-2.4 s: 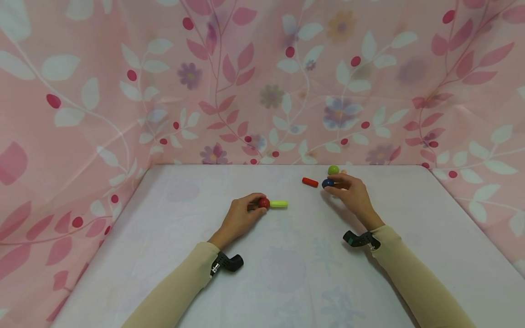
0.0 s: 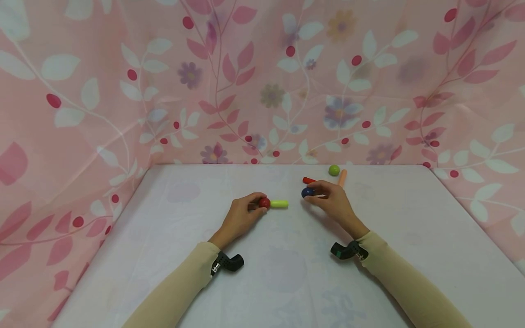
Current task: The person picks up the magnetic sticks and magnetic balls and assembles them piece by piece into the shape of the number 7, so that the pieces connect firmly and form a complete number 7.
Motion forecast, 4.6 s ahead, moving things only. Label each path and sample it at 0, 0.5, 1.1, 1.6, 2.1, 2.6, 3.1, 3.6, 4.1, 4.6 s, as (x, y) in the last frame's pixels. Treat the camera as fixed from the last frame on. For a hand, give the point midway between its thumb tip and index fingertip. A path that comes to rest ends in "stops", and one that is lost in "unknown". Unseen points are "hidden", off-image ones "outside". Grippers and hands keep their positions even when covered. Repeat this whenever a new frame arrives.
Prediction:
blue magnetic ball: (307, 192) (303, 195) (299, 198) (297, 200) (297, 201) stops
right hand: (305, 194) (301, 196) (297, 200) (295, 202) (294, 202) stops

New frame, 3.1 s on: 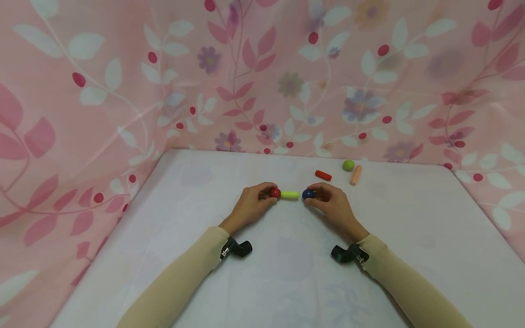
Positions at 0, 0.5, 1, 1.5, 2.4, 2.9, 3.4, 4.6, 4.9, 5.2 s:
right hand: (305, 196) (305, 196) (305, 197) (303, 198) (303, 198) (304, 198) (305, 199) (305, 198) (308, 195) (315, 187)

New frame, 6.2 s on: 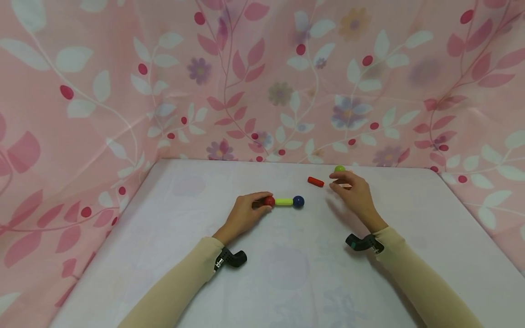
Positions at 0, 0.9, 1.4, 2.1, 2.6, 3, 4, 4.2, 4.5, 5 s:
long peach magnetic stick: (348, 180) (348, 180) (348, 180) (347, 180) (347, 181) (346, 181) (339, 185) (336, 187) (333, 190) (326, 194)
right hand: (330, 180) (346, 176) (348, 178) (347, 180) (346, 180) (345, 180) (339, 186) (336, 188) (333, 190) (327, 193)

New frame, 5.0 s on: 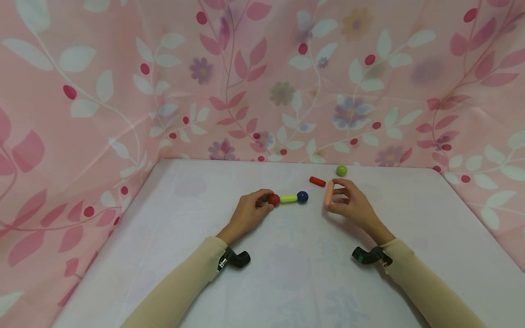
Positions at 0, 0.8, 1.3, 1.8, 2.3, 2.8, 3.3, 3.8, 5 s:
long peach magnetic stick: (329, 194) (319, 201) (314, 204) (309, 208) (305, 212) (302, 215) stops
right hand: (329, 193) (317, 202) (313, 206) (308, 211) (304, 213) (300, 217) stops

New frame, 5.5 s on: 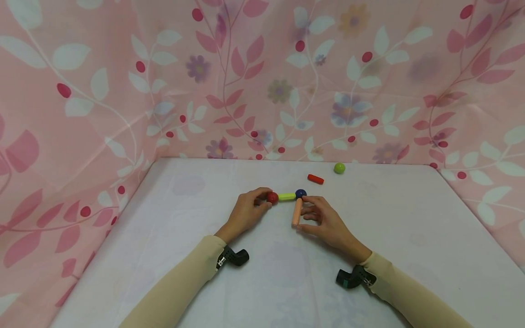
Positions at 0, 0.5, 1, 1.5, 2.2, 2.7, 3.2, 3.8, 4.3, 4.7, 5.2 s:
right hand: (298, 214) (298, 214) (298, 214) (298, 213) (299, 212) (302, 208) (307, 203) (314, 193) (316, 184) stops

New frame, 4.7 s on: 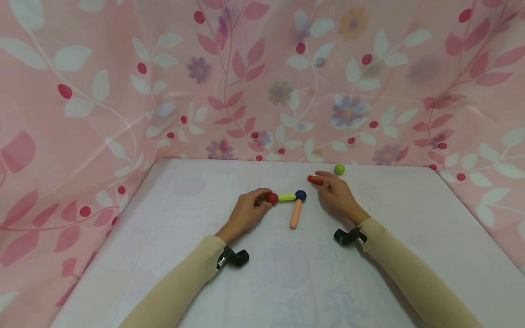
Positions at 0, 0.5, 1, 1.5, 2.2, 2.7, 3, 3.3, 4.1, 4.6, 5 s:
short red magnetic stick: (316, 180) (317, 182) (317, 181) (317, 183) (318, 187) (316, 192) (315, 195) (313, 200) (310, 209) stops
left hand: (270, 199) (270, 200) (270, 200) (270, 200) (270, 200) (270, 199) (270, 200) (270, 200) (270, 200) (275, 197) (290, 210)
right hand: (316, 184) (316, 186) (316, 182) (315, 185) (316, 190) (315, 194) (313, 196) (312, 202) (307, 212) stops

